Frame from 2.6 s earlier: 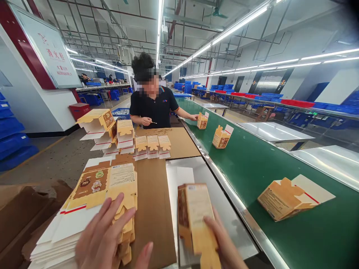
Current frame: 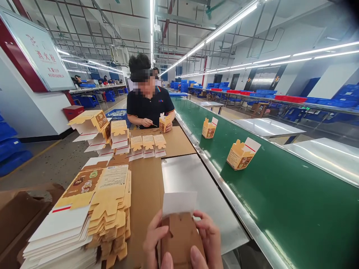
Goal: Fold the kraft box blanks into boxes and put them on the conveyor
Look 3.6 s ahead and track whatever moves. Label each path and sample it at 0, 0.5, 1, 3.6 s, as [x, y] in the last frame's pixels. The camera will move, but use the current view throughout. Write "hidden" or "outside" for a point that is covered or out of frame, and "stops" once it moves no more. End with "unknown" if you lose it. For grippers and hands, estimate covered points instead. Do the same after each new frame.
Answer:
printed kraft box: hidden [167, 226] [179, 147] [162, 126]

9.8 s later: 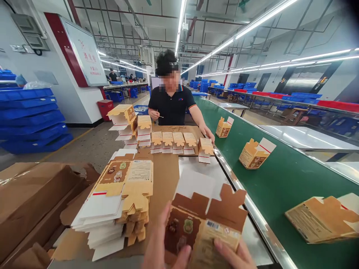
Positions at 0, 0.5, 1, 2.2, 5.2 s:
printed kraft box: [203, 224] [206, 237] [210, 255] [201, 148] [201, 148]

